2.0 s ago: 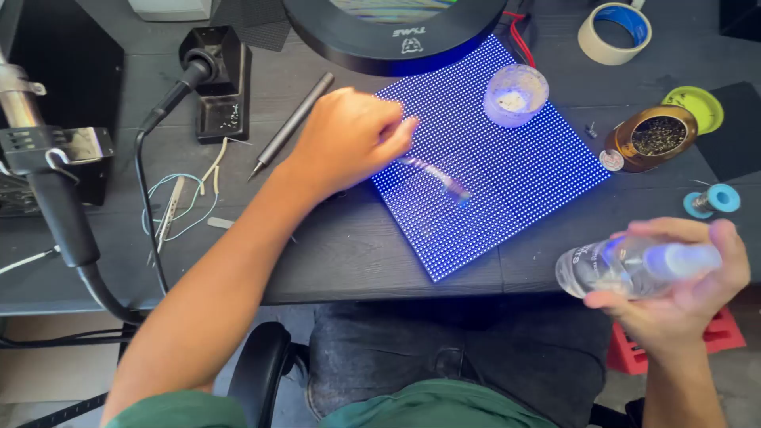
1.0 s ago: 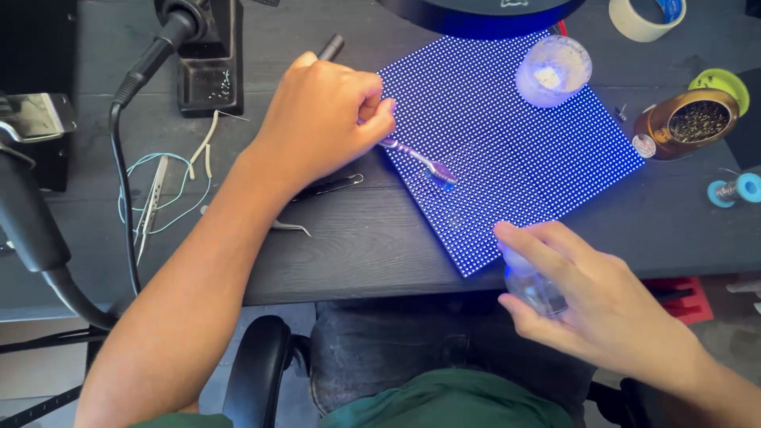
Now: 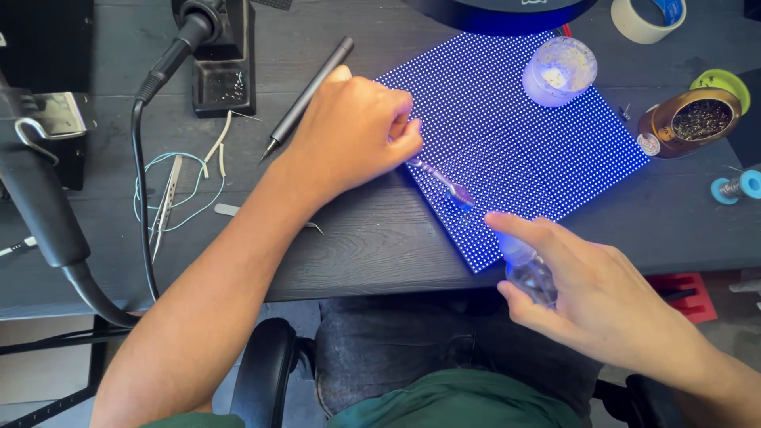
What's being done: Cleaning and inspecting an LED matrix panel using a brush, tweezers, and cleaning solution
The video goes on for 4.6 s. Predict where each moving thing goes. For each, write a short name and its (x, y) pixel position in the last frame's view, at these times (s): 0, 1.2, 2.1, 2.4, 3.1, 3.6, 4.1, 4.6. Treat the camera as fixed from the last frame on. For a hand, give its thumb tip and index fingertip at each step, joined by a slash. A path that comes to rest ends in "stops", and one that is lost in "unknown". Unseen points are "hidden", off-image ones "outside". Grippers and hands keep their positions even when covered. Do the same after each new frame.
purple and white toothbrush: (417, 163) (430, 163) (424, 143) (420, 139) (430, 148) (435, 147) (432, 158) (425, 144)
clear spray bottle: (529, 271) (589, 266) stops
left hand: (410, 121)/(387, 138) (419, 126)/(407, 132) (415, 103)/(400, 120) (409, 97)/(392, 118) (418, 110)/(406, 121) (421, 108)/(411, 120) (424, 122)/(410, 126) (415, 105)/(400, 116)
right hand: (507, 294)/(493, 215) (562, 286)/(553, 203) (559, 287)/(559, 205) stops

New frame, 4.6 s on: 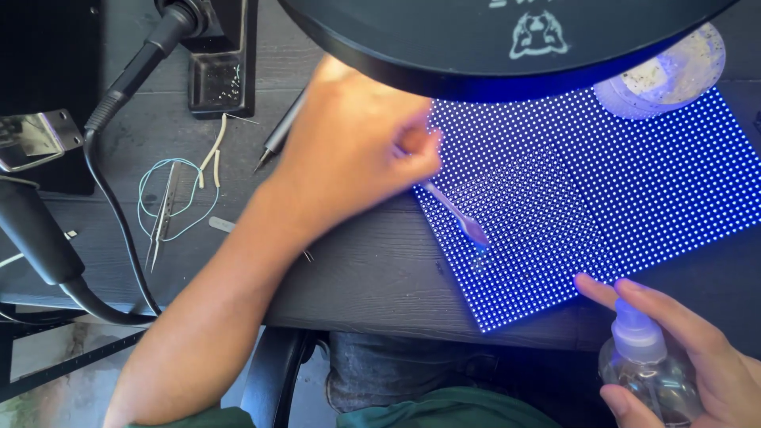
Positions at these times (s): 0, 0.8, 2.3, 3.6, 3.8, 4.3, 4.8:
purple and white toothbrush: (429, 188) (427, 216) (416, 189) (414, 190) (437, 225) (414, 192) (446, 216)
left hand: (422, 133)/(397, 151) (433, 166)/(403, 173) (408, 131)/(386, 147) (403, 130)/(378, 148) (439, 168)/(416, 185) (404, 133)/(381, 150) (441, 158)/(422, 174)

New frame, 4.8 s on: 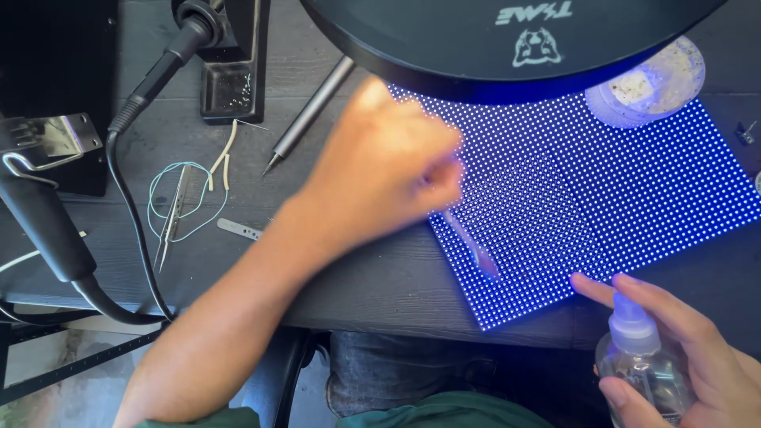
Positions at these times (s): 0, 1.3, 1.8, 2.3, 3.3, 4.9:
purple and white toothbrush: (448, 215) (448, 220) (439, 202) (440, 195) (429, 190) hidden
clear spray bottle: (641, 367) (640, 369) (642, 370) (641, 372) (642, 375) (636, 407)
left hand: (444, 161)/(426, 176) (447, 165)/(424, 181) (428, 145)/(414, 158) (429, 141)/(413, 156) (415, 133)/(400, 153) unknown
right hand: (598, 376)/(617, 280) (597, 380)/(618, 281) (597, 382)/(622, 280) (603, 383)/(617, 280) (599, 385)/(622, 283) (610, 403)/(633, 305)

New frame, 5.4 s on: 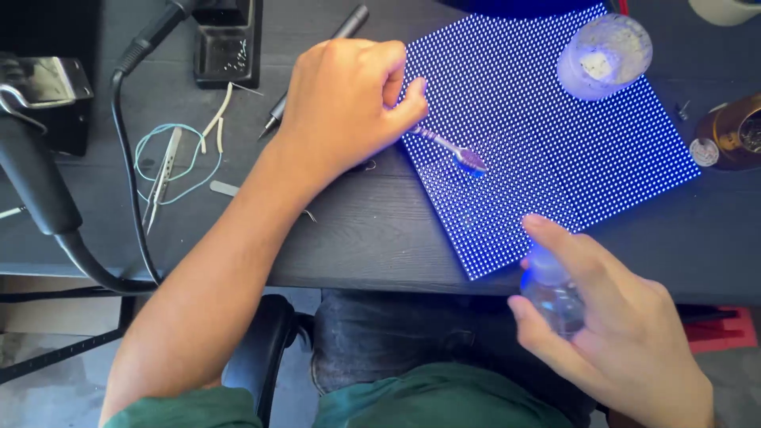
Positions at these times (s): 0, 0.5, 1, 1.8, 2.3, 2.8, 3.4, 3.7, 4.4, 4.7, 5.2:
purple and white toothbrush: (420, 131) (407, 137) (374, 213) (368, 210) (403, 222) (375, 220) (370, 225) (377, 225) (357, 211) (363, 201) (395, 211)
clear spray bottle: (552, 294) (552, 292) (596, 315) (580, 305) (584, 304) (584, 302) stops
left hand: (412, 84)/(381, 99) (386, 93)/(363, 113) (360, 187)/(354, 219) (367, 183)/(366, 215) (395, 192)/(392, 224) (374, 192)/(372, 227) (367, 197)/(364, 233) (373, 199)/(367, 231) (346, 184)/(344, 215) (359, 179)/(354, 212) (382, 184)/(378, 215)
right hand: (518, 309)/(534, 223) (525, 328)/(530, 224) (608, 339)/(589, 246) (611, 325)/(582, 223) (613, 326)/(583, 225) (611, 326)/(582, 225) (613, 326)/(586, 229) stops

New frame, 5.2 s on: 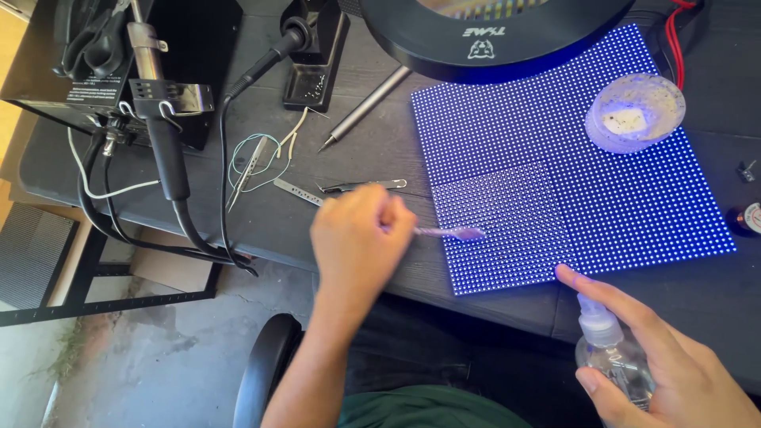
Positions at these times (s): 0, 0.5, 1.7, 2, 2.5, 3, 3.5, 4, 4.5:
purple and white toothbrush: (416, 231) (435, 260) (614, 174) outside outside outside outside hidden hidden
clear spray bottle: (611, 359) (612, 359) outside outside outside outside outside hidden hidden
blue LED matrix panel: (566, 166) (566, 166) (566, 166) (566, 166) (566, 166) (566, 166) (525, 178) (519, 182) (522, 186)
left hand: (384, 201)/(374, 225) (407, 227)/(390, 255) (676, 223)/(682, 206) outside outside (528, 343)/(537, 244) (434, 279)/(431, 210) (403, 255)/(392, 195) (372, 223)/(368, 214)
right hand: (581, 376)/(571, 276) (581, 378)/(571, 279) outside outside outside (709, 350)/(746, 319) (571, 296)/(605, 253) (540, 327)/(569, 262) (553, 328)/(580, 252)

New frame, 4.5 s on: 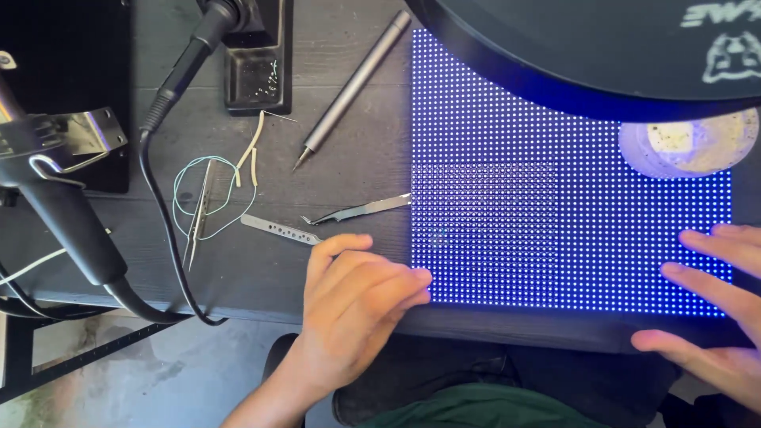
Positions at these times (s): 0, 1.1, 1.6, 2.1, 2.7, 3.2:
silver curved tweezers: (285, 232) (285, 232) (285, 232) (275, 240) (313, 288) (340, 292)
black curved tweezers: (363, 209) (363, 209) (363, 209) (326, 217) (341, 221) (341, 221)
left hand: (424, 284)/(423, 280) (356, 258)/(359, 246) (287, 274)/(303, 253) (291, 288)/(297, 284) (294, 312)/(273, 298) (385, 326)/(388, 246)
right hand: (642, 347)/(677, 258) (642, 326)/(676, 258) (642, 317)/(667, 252) (652, 333)/(684, 267) (654, 330)/(691, 272) (656, 325)/(690, 265)

